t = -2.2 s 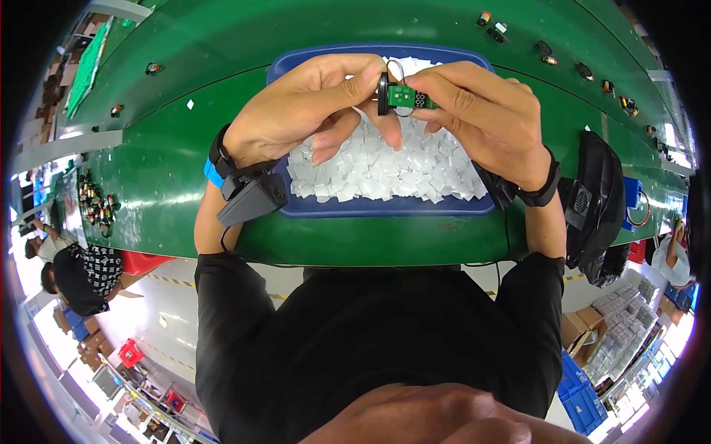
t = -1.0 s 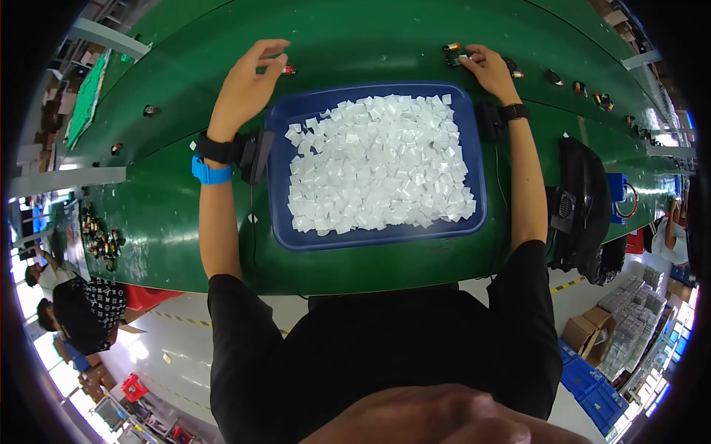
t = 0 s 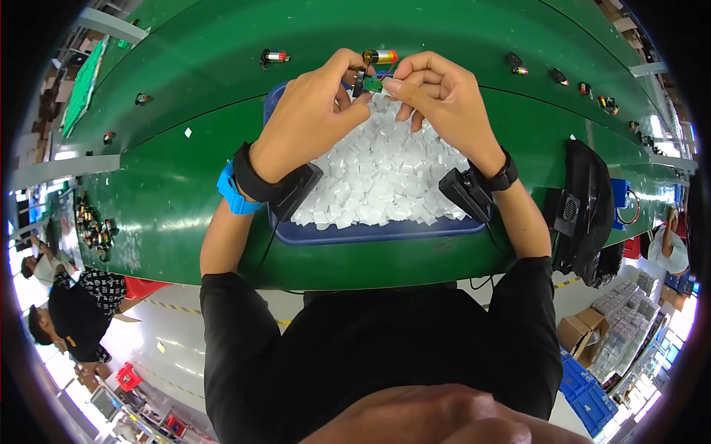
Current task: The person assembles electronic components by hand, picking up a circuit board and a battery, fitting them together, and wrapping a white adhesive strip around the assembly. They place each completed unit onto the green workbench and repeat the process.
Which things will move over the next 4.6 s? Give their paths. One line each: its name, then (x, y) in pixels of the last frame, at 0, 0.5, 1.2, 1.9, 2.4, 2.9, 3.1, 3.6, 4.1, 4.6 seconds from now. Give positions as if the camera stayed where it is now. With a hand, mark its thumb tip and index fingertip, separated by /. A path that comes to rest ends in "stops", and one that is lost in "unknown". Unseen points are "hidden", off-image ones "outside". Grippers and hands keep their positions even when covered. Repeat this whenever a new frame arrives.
circuit board and battery assembly: (375, 71) (386, 70) (400, 95) (399, 93) (393, 90) (389, 94) (395, 95) (420, 127) (399, 81) (401, 71)
left hand: (371, 103)/(364, 78) (376, 83)/(376, 73) (384, 100)/(381, 87) (387, 107)/(384, 85) (384, 89)/(391, 71) (387, 107)/(397, 80) (398, 113)/(404, 83) (407, 140)/(407, 112) (389, 97)/(383, 62) (389, 95)/(382, 56)
right hand: (393, 84)/(395, 79) (403, 93)/(407, 83) (408, 92)/(404, 67) (409, 98)/(408, 76) (416, 108)/(416, 92) (416, 102)/(419, 97) (426, 102)/(427, 88) (421, 107)/(418, 92) (427, 74)/(418, 87) (424, 76)/(409, 71)

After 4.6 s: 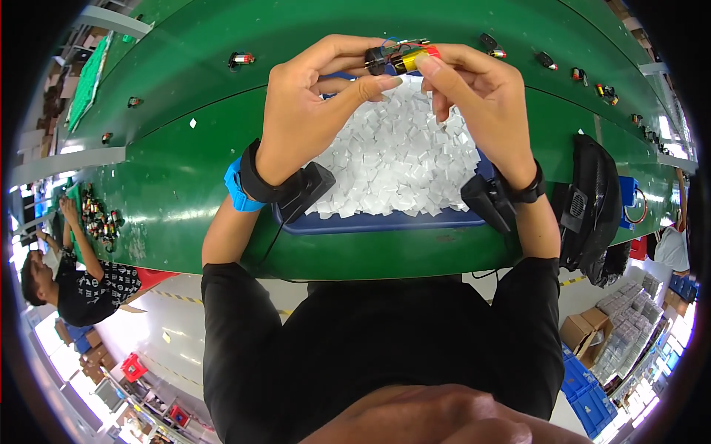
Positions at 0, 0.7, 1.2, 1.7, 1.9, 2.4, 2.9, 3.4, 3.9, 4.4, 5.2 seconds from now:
circuit board and battery assembly: (400, 58) (401, 67) (395, 73) (386, 72) (391, 67) (393, 70) (394, 75) (390, 73) (383, 78) (289, 48) (278, 44)
circuit board and battery assembly: (492, 47) (492, 47) (492, 47) (492, 47) (492, 47) (492, 47) (492, 47) (492, 47) (492, 47) (459, 36) (410, 77)
left hand: (390, 84)/(384, 45) (396, 92)/(387, 51) (383, 93)/(379, 55) (374, 88)/(365, 55) (373, 85)/(363, 51) (395, 90)/(388, 51) (389, 93)/(398, 54) (387, 90)/(392, 56) (376, 62)/(376, 95) (299, 44)/(285, 42) (400, 78)/(396, 64)
right hand: (426, 65)/(411, 60) (427, 73)/(410, 80) (414, 79)/(403, 86) (406, 81)/(396, 75) (410, 76)/(399, 68) (408, 84)/(403, 73) (408, 91)/(409, 72) (406, 94)/(406, 75) (405, 99)/(399, 61) (452, 40)/(460, 29) (428, 92)/(438, 78)

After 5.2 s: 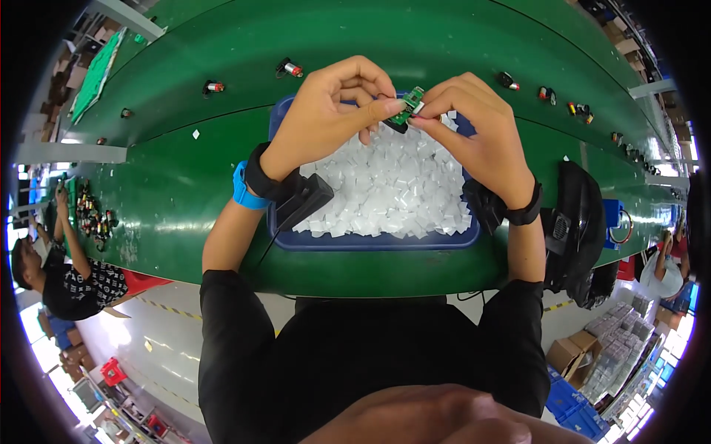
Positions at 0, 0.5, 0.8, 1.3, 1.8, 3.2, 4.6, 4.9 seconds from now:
circuit board and battery assembly: (405, 109) (399, 124) (395, 124) (399, 88) (392, 93) (399, 88) (393, 76) (388, 73)
left hand: (397, 109)/(394, 95) (397, 117)/(389, 103) (396, 121)/(392, 107) (382, 89)/(375, 84) (387, 102)/(390, 104) (390, 96)/(399, 96) (402, 108)/(392, 80) (398, 100)/(388, 74)
right hand: (422, 122)/(431, 110) (416, 130)/(423, 124) (407, 134)/(413, 129) (420, 109)/(431, 107) (415, 112)/(421, 101) (431, 107)/(420, 83) (425, 107)/(409, 87) (428, 105)/(411, 84)

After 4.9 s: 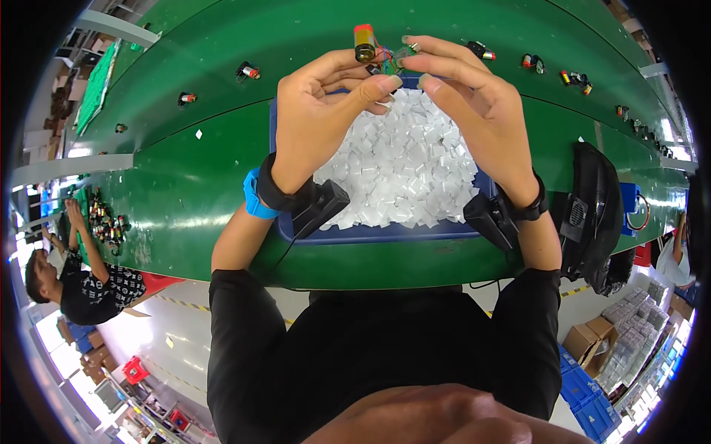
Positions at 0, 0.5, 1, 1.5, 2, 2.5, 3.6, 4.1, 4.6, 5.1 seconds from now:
circuit board and battery assembly: (378, 55) (375, 55) (378, 56) (391, 69) (393, 68) (399, 75) (382, 63) (391, 64) (382, 58) (411, 94)
left hand: (393, 84)/(382, 56) (390, 82)/(379, 54) (391, 86)/(378, 56) (407, 101)/(395, 67) (406, 102)/(394, 66) (412, 109)/(402, 72) (361, 56)/(386, 61) (378, 66)/(394, 65) (375, 65)/(386, 62) (394, 99)/(395, 87)
right hand: (427, 87)/(406, 65) (424, 90)/(402, 60) (422, 88)/(400, 62) (419, 83)/(422, 67) (421, 81)/(422, 70) (419, 88)/(419, 74) (415, 121)/(396, 111) (415, 111)/(404, 93) (405, 117)/(397, 99) (422, 103)/(416, 74)

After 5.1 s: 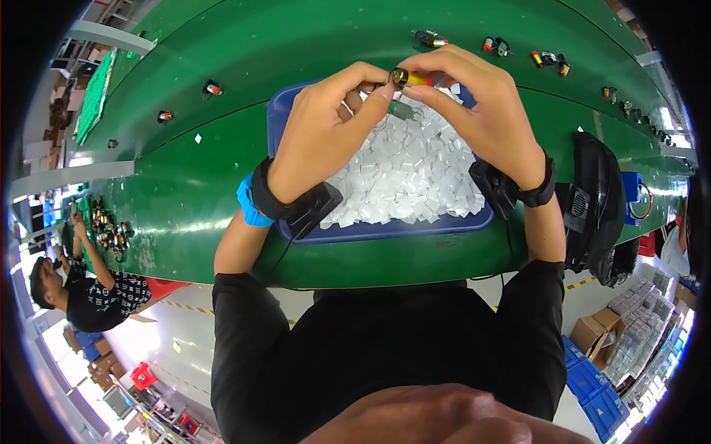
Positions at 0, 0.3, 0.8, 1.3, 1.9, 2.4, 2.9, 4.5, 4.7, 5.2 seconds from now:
circuit board and battery assembly: (404, 91) (399, 106) (382, 104) (384, 94) (384, 91) (383, 87) (390, 88) (384, 76) (382, 87) (380, 96)
left hand: (388, 97)/(388, 85) (379, 104)/(382, 104) (354, 63)/(377, 89) (380, 90)/(394, 76) (386, 103)/(398, 77) (387, 103)/(394, 77) (392, 105)/(390, 78) (383, 94)/(386, 65) (381, 95)/(394, 87) (394, 104)/(395, 101)
right hand: (416, 99)/(408, 71) (412, 109)/(410, 85) (409, 124)/(405, 105) (411, 106)/(410, 88) (414, 100)/(413, 90) (413, 97)/(413, 82) (411, 99)/(414, 82) (409, 85)/(405, 65) (407, 93)/(398, 68) (400, 113)/(378, 84)

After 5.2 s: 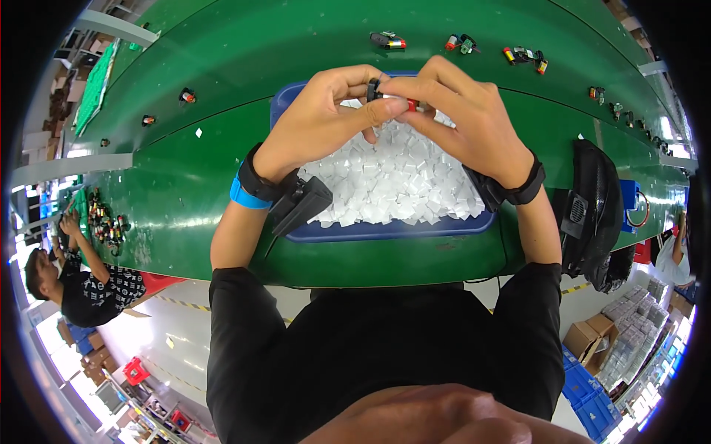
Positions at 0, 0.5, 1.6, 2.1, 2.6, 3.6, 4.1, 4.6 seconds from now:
circuit board and battery assembly: (389, 95) (400, 98) hidden (302, 50) stops
circuit board and battery assembly: (388, 41) (388, 41) (387, 47) (399, 94) (397, 87) (395, 78) (386, 77) (396, 83)
white adhesive strip: hidden hidden (420, 94) (409, 92) (399, 91) (408, 85) (399, 86) (407, 100)
left hand: (404, 105)/(403, 101) (394, 100)/(393, 103) (378, 47)/(366, 37) (393, 99)/(383, 83) (383, 100)/(374, 85) (379, 86)/(368, 72) (387, 96)/(383, 79) (394, 108)/(385, 78)
right hand: (408, 114)/(388, 83) (397, 116)/(383, 84) (425, 105)/(432, 90) (412, 100)/(417, 89) (421, 99)/(425, 92) (424, 91)/(425, 83) (414, 94)/(415, 76) (413, 95)/(420, 80)

